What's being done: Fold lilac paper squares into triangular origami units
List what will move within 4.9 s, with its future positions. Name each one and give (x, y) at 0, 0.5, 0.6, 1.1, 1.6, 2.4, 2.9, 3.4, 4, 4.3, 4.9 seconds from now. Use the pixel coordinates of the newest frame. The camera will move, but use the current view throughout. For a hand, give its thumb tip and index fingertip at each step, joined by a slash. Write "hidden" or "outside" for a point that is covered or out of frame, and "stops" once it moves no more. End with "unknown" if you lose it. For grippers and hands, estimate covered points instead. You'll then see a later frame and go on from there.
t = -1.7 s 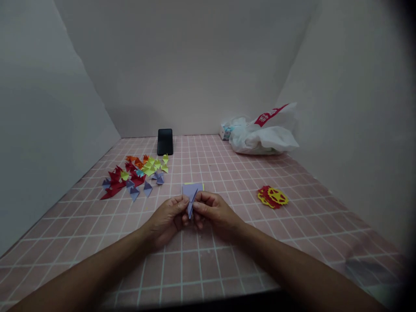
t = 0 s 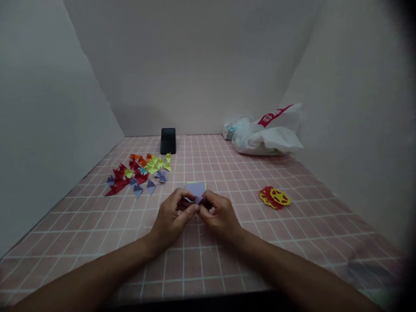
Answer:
folded lilac paper: (197, 202) (196, 204) (197, 204) (199, 205) (201, 205) (199, 210) (200, 209) (197, 212) (196, 207) (196, 206) (193, 205)
left hand: (197, 206)/(194, 201) (193, 210)/(196, 205) (193, 211)/(196, 209) (196, 211)/(191, 225) (193, 212)/(192, 225) (195, 201)/(194, 209) (197, 201)/(195, 208) (196, 204)/(190, 211) (193, 200)/(191, 206) (192, 200)/(192, 206) (191, 199)/(187, 205)
right hand: (200, 206)/(204, 211) (202, 209)/(201, 214) (203, 208)/(202, 213) (205, 210)/(202, 206) (208, 207)/(201, 199) (201, 206)/(194, 207) (201, 208)/(196, 209) (203, 210)/(195, 209) (202, 205)/(198, 205) (198, 204)/(199, 206) (196, 201)/(195, 206)

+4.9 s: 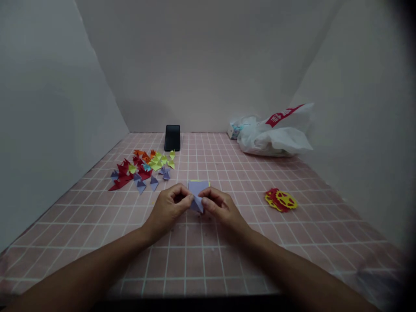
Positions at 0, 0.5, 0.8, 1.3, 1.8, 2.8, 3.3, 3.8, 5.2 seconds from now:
folded lilac paper: (197, 204) (197, 196) (196, 190) (198, 191) (201, 195) (201, 194) (199, 194) (202, 196) (199, 199)
left hand: (195, 197)/(191, 204) (194, 191)/(190, 197) (195, 192)/(189, 192) (196, 194)/(194, 197) (197, 197)/(198, 198) (196, 199)/(196, 201) (195, 196)/(196, 200) (198, 200)/(195, 197) (199, 202)/(199, 204)
right hand: (200, 200)/(199, 204) (208, 186)/(202, 197) (198, 197)/(201, 198) (203, 195)/(204, 196) (207, 194)/(207, 199) (207, 196)/(208, 198) (206, 195)/(204, 199) (209, 196)/(207, 202) (207, 199)/(206, 206)

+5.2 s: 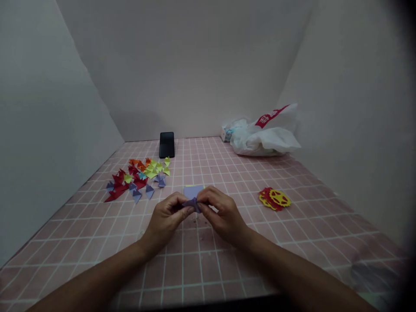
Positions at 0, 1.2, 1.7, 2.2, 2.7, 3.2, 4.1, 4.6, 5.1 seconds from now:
folded lilac paper: (192, 205) (192, 206) (193, 206) (194, 207) (194, 208) (193, 207) (196, 212) stops

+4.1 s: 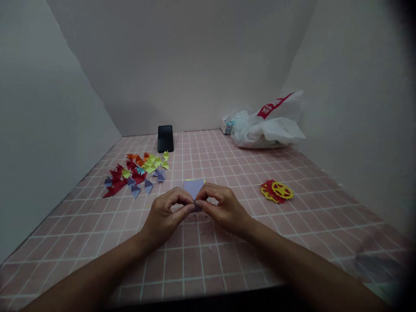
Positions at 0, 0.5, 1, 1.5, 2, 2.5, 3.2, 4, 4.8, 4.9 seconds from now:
folded lilac paper: (196, 206) (196, 206) (195, 206) (193, 205) (194, 203) (192, 204) (192, 204) (191, 197) (189, 200) (187, 198)
left hand: (192, 205)/(192, 208) (191, 204)/(190, 209) (193, 204)/(189, 202) (200, 206)/(194, 214) (201, 206)/(192, 217) (201, 211)/(199, 215) (189, 196)/(189, 209) (190, 196)/(187, 203) (188, 196)/(186, 201) (187, 195)/(183, 199)
right hand: (197, 201)/(199, 208) (197, 198)/(201, 209) (196, 201)/(199, 208) (196, 199)/(201, 206) (197, 196)/(202, 204) (196, 199)/(201, 206) (198, 197)/(202, 205) (195, 197)/(200, 204) (190, 206)/(194, 213) (192, 203)/(197, 209)

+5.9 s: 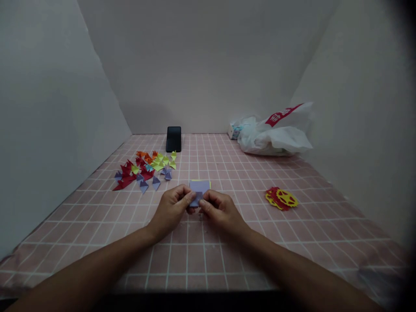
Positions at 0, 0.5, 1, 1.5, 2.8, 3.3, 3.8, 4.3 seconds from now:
folded lilac paper: (196, 199) (202, 198) (199, 192) (199, 191) (202, 194) stops
left hand: (198, 193)/(195, 202) (203, 198)/(198, 205) (198, 194)/(197, 198) (197, 193)/(196, 192) (197, 196)/(192, 192) (197, 196)/(193, 192) (198, 197)/(194, 194) (196, 198)/(197, 201)
right hand: (199, 201)/(205, 209) (203, 195)/(207, 204) (206, 190)/(204, 198) (204, 192)/(202, 199) (199, 199)/(203, 198) stops

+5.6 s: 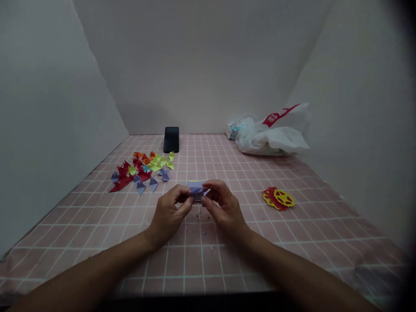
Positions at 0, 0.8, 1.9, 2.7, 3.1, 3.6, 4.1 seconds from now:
folded lilac paper: (197, 192) (199, 197) (199, 200) (199, 197) (199, 198) stops
left hand: (192, 198)/(193, 197) (194, 198)/(192, 199) (197, 199)/(195, 200) (198, 198)/(195, 204) (202, 201)/(196, 206) stops
right hand: (202, 197)/(202, 187) (208, 193)/(208, 197) (203, 197)/(205, 200) (200, 202)/(201, 201) (203, 200)/(206, 206) stops

